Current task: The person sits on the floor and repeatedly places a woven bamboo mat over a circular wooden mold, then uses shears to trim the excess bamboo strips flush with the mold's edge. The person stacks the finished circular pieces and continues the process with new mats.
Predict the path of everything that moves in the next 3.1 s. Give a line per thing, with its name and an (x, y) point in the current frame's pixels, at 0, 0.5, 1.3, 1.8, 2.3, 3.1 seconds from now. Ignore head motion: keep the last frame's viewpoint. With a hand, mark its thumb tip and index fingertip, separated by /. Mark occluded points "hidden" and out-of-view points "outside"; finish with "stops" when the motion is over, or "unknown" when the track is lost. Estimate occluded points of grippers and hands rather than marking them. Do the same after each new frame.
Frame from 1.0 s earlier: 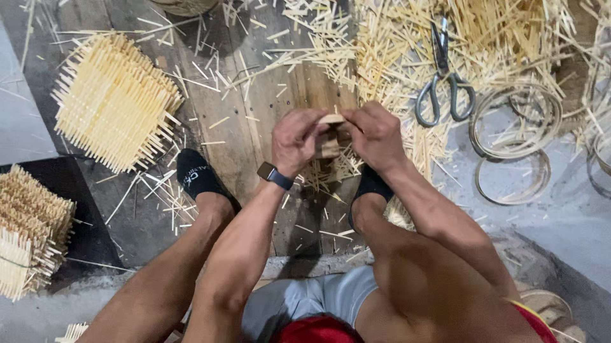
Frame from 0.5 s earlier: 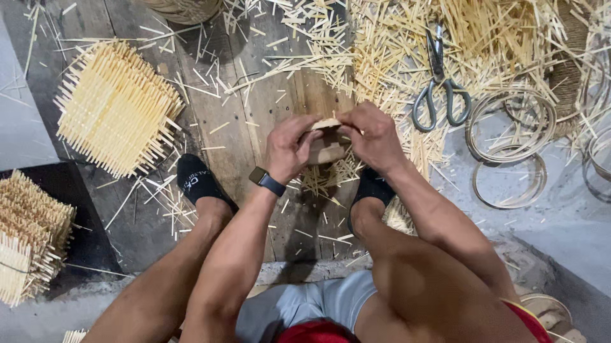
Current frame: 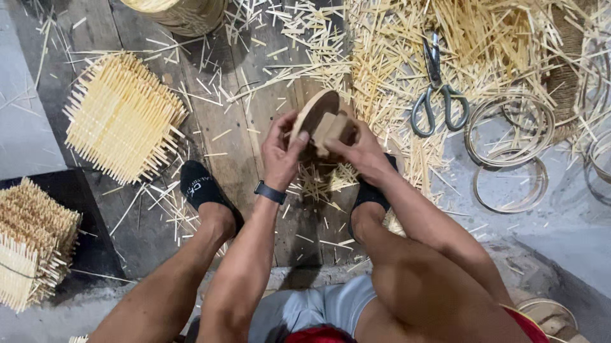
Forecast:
round wooden mold with block handle: (325, 124) (320, 128) (377, 151) (377, 152) (375, 151) (317, 119)
round woven bamboo tray: (306, 111) (303, 108) (289, 119) outside outside outside
left hand: (304, 130)/(296, 110) (290, 110)/(294, 104) (316, 145)/(315, 126) (173, 2)/outside (174, 3)/outside (246, 116)/(235, 99)
right hand: (326, 146)/(350, 118) (308, 145)/(339, 125) (380, 157)/(381, 146) (380, 161)/(384, 151) (380, 162)/(381, 149) (343, 123)/(343, 125)

